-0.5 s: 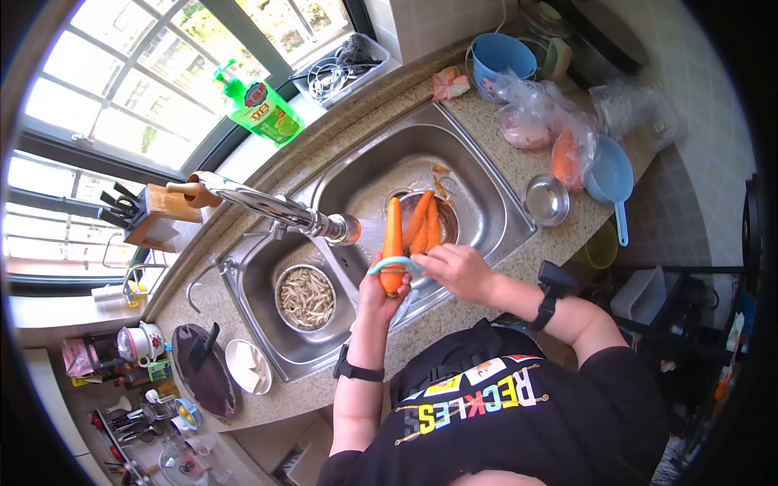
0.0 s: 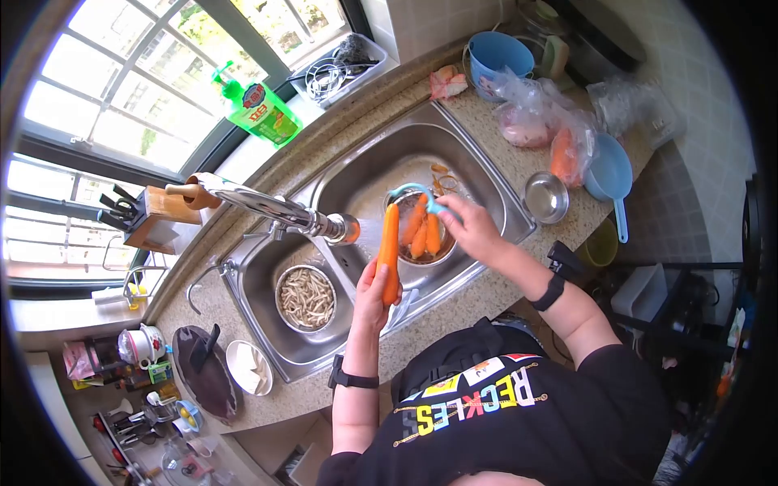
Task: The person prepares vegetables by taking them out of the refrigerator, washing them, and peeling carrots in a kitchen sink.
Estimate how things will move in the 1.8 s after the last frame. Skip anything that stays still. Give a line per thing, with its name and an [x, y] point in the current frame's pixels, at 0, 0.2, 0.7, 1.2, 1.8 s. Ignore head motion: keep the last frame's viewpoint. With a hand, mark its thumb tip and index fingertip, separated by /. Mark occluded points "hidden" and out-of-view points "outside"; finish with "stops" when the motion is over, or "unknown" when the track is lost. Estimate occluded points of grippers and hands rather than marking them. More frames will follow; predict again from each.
large orange carrot: [389, 254] [391, 258] [376, 252] [388, 250] [373, 229]
light blue vegetable peeler: [419, 196] [446, 223] [431, 221] [396, 210] [398, 229]
left hand: [382, 263]/[389, 251] [387, 269]/[389, 255] [370, 264]/[378, 253] [373, 249]/[398, 250] [362, 229]/[382, 227]
right hand: [441, 211]/[438, 200] [455, 223]/[457, 222] [446, 226]/[447, 221] [423, 223]/[414, 209] [424, 237]/[420, 221]

